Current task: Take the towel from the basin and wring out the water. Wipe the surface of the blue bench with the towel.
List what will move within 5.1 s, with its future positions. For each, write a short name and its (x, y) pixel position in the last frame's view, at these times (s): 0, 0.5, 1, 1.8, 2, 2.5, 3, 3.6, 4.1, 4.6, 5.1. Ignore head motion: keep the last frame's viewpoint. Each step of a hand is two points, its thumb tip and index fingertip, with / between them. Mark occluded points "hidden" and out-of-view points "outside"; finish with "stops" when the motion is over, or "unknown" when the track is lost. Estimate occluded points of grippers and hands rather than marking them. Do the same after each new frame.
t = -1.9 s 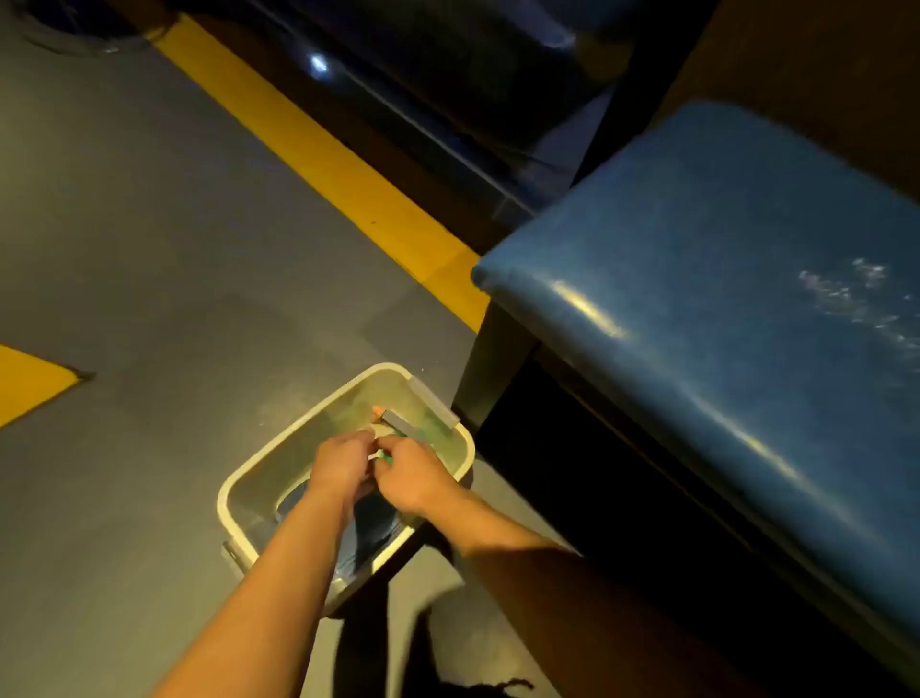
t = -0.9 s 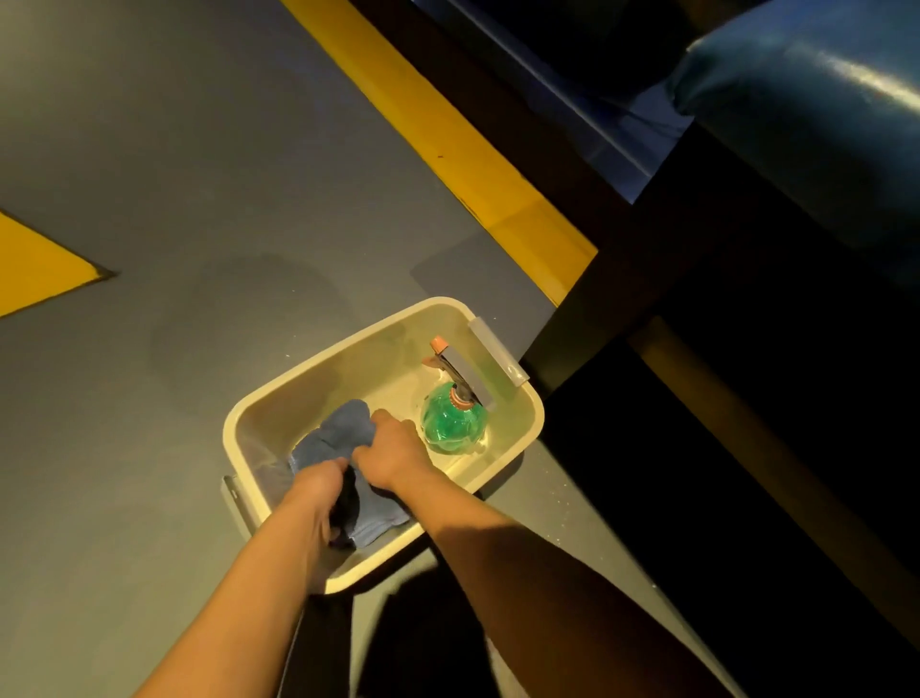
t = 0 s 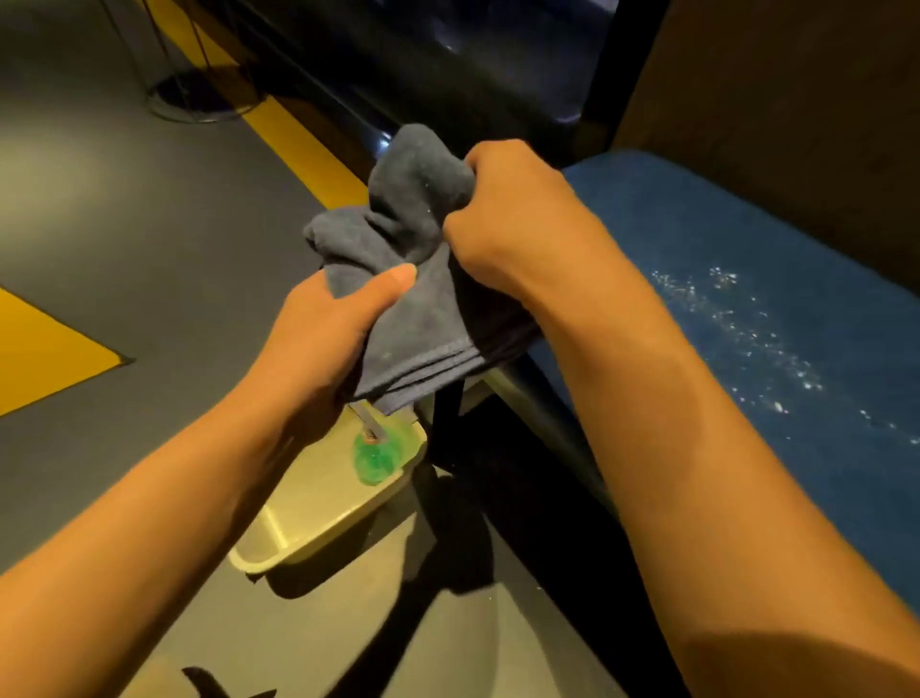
blue-gray towel: (421, 281) (541, 277) (526, 270) (591, 181) (645, 187) (694, 242) (638, 301) (726, 267) (846, 284) (833, 375) (787, 431)
left hand: (406, 269)/(411, 269) (487, 276)/(497, 308) (473, 318)/(495, 346) (554, 314)/(503, 260) (555, 314)/(504, 261) (561, 323)/(504, 271) (553, 319)/(479, 270) (672, 410)/(675, 383) (660, 425)/(678, 392) (661, 429)/(671, 369) (670, 423)/(623, 326)
right hand: (448, 213)/(450, 193) (472, 260)/(468, 228) (440, 278)/(448, 217) (553, 165)/(562, 143) (617, 174)/(623, 149) (642, 221)/(627, 197) (548, 308)/(537, 254) (665, 249)/(655, 223) (794, 253)/(797, 237) (756, 318)/(755, 334) (649, 439)/(620, 374)

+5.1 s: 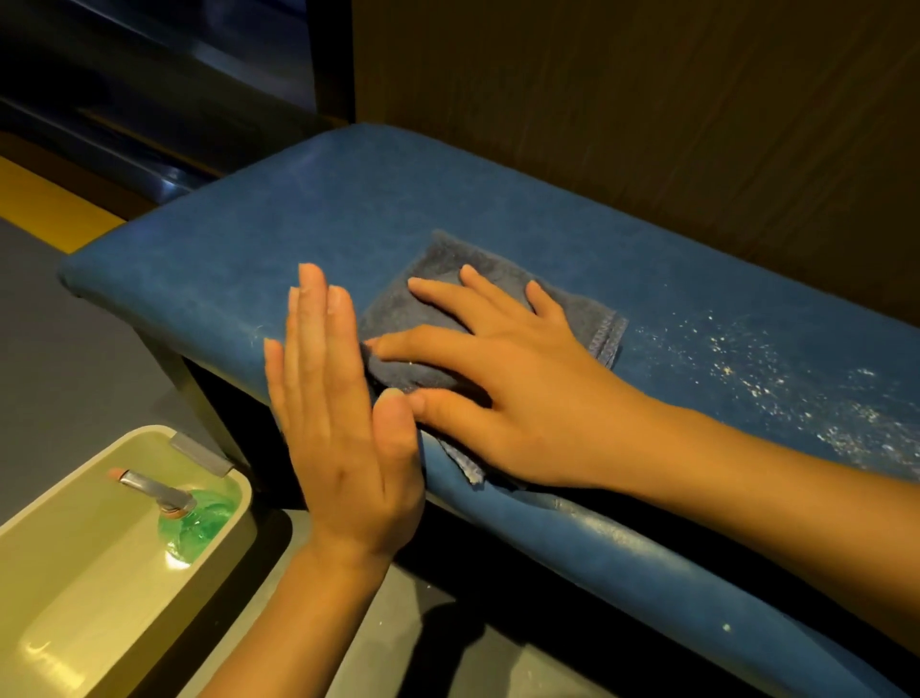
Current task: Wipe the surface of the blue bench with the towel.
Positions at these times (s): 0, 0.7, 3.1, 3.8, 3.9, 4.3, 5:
blue-gray towel: (482, 338) (603, 375) (722, 512) (740, 399) (728, 366) (766, 310) (871, 360)
left hand: (389, 369)/(327, 282) (379, 374)/(413, 337) (580, 395)/(569, 355) (634, 444)/(575, 376) (637, 444)/(570, 376) (699, 460)/(625, 335) (667, 451)/(585, 369)
right hand: (388, 394)/(352, 335) (565, 418)/(511, 354) (708, 626)/(616, 539) (673, 396)/(650, 324) (663, 358)/(646, 297) (721, 290)/(709, 256) (810, 339)/(790, 309)

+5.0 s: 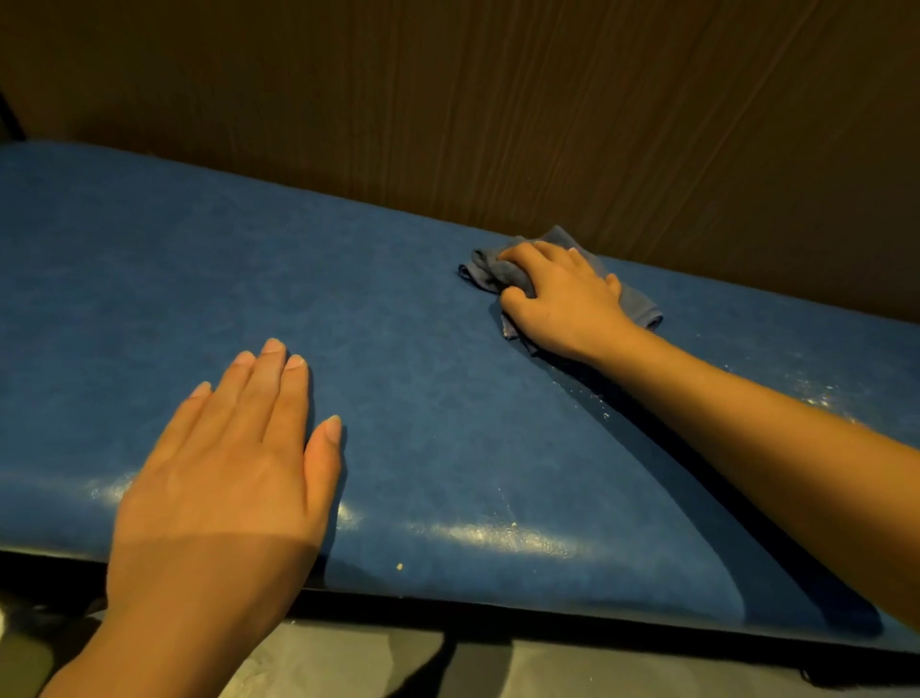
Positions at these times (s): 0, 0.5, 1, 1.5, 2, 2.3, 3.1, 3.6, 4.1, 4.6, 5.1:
blue-gray towel: (553, 291) (495, 372) (541, 455) (624, 434) (590, 343) (566, 285) (619, 330) (654, 417) (684, 393) (650, 292) (666, 285)
left hand: (332, 426)/(292, 365) (329, 423)/(288, 373) (316, 420)/(280, 417) (508, 369)/(467, 288) (531, 365)/(475, 296) (545, 356)/(476, 296) (518, 374)/(470, 312) (517, 372)/(470, 309) (536, 370)/(474, 315) (647, 368)/(588, 309) (651, 372)/(590, 313)
right hand: (506, 285)/(496, 262) (413, 388)/(411, 335) (490, 520)/(469, 452) (560, 444)/(534, 367) (530, 338)/(519, 292) (517, 278)/(510, 248) (583, 331)/(569, 297) (617, 427)/(595, 373) (640, 390)/(616, 338) (619, 284)/(601, 254) (636, 272)/(620, 247)

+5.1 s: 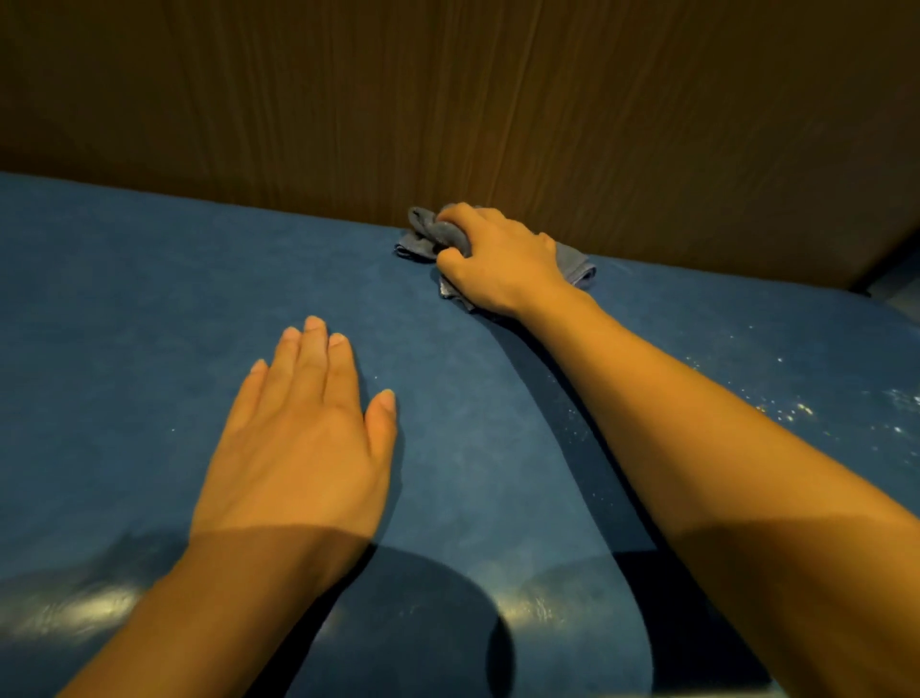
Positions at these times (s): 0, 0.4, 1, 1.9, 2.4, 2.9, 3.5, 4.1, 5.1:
blue-gray towel: (486, 262) (490, 288) (494, 374) (577, 393) (577, 297) (643, 297) (666, 391) (807, 473) (727, 295)
left hand: (378, 377)/(334, 306) (387, 379)/(345, 315) (372, 375)/(343, 320) (469, 386)/(393, 347) (549, 427)/(456, 436) (543, 432)/(457, 441) (583, 452)/(502, 339) (642, 413)/(594, 321) (611, 397)/(531, 394)
right hand: (442, 249)/(433, 220) (441, 288)/(434, 250) (424, 376)/(416, 316) (513, 385)/(502, 320) (528, 268)/(536, 247) (599, 273)/(601, 257) (608, 381)/(604, 347) (761, 472)/(724, 407) (686, 271)/(691, 257)

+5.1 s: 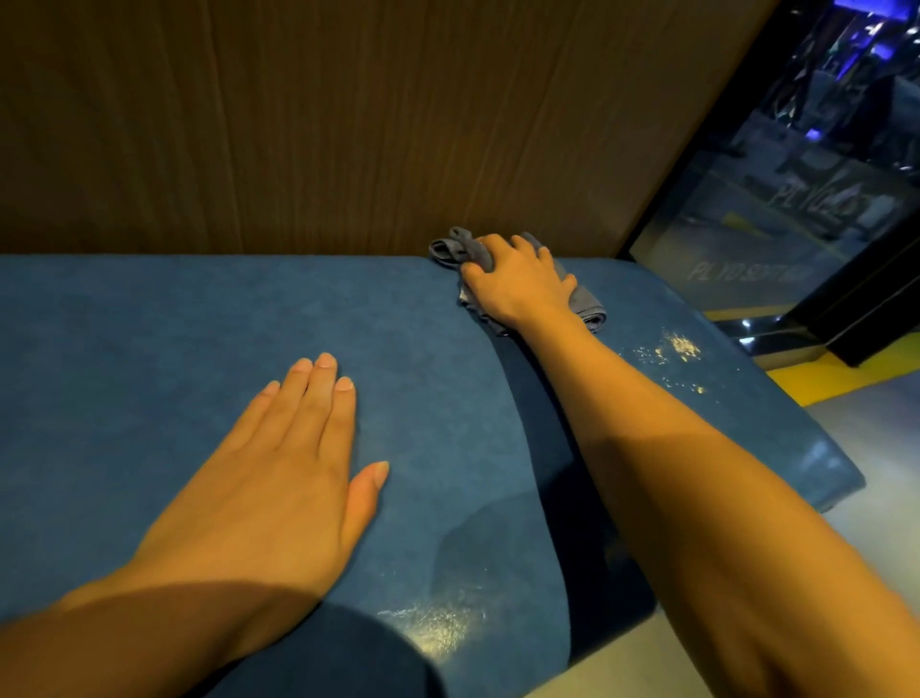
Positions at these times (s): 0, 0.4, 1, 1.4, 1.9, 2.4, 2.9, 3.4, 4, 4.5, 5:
blue-gray towel: (510, 281) (530, 306) (625, 469) (687, 458) (585, 335) (574, 272) (655, 279) (714, 319) (684, 352) (664, 305) (626, 284)
left hand: (367, 432)/(308, 432) (389, 460)/(347, 350) (393, 445)/(350, 350) (560, 391)/(520, 319) (556, 394)/(522, 321) (575, 400)/(539, 315) (573, 398)/(536, 308) (558, 393)/(525, 316) (552, 394)/(518, 322) (554, 393)/(521, 319) (560, 399)/(528, 318)
right hand: (468, 263)/(476, 246) (494, 295)/(491, 275) (602, 503)/(558, 431) (664, 458)/(635, 404) (540, 320)/(529, 287) (544, 262)/(550, 246) (632, 268)/(619, 261) (706, 296)/(696, 295) (621, 319)/(630, 294) (621, 272)/(633, 264) (597, 267)/(591, 258)

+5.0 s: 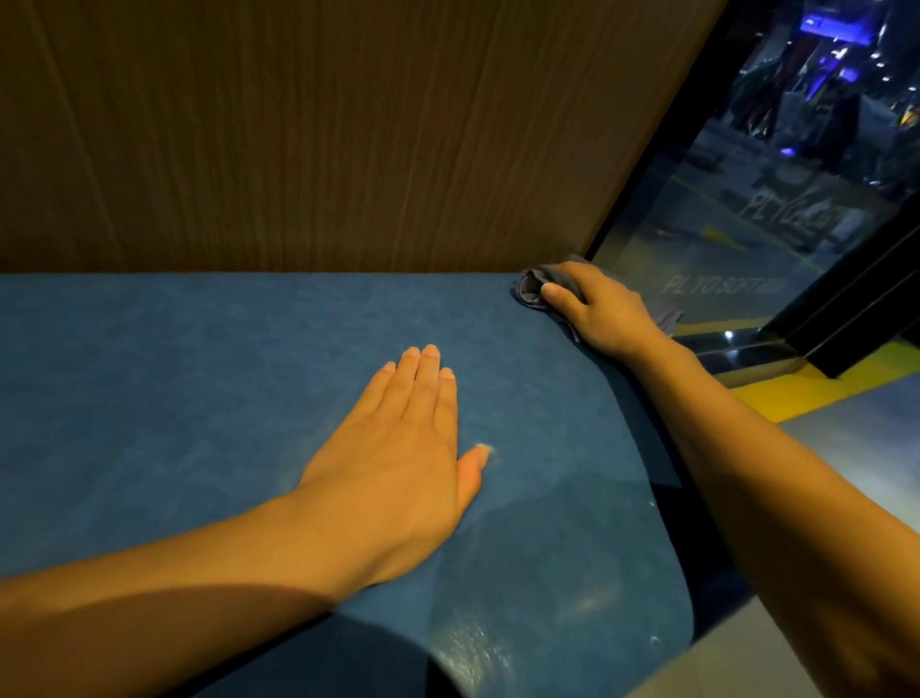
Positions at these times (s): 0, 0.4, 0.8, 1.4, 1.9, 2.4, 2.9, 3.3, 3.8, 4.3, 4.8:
blue-gray towel: (578, 299) (672, 391) (777, 466) (685, 530) (774, 468) (681, 531) (691, 503) (685, 426) (644, 339) (526, 289) (578, 413)
left hand: (485, 438)/(452, 342) (474, 437)/(444, 356) (477, 435)/(446, 356) (478, 435)/(446, 352) (478, 436)/(445, 351) (480, 435)/(444, 350) (483, 431)/(449, 346) (485, 431)/(448, 341) (483, 449)/(456, 334) (487, 431)/(451, 338) (434, 415)/(385, 347)
right hand: (544, 282)/(541, 272) (628, 391)/(620, 356) (734, 423)/(741, 451) (616, 495)/(630, 495) (728, 413)/(740, 426) (601, 485)/(624, 463) (617, 455)/(634, 433) (615, 371)/(640, 366) (583, 295)/(610, 293) (458, 269)/(472, 267) (490, 385)/(503, 375)

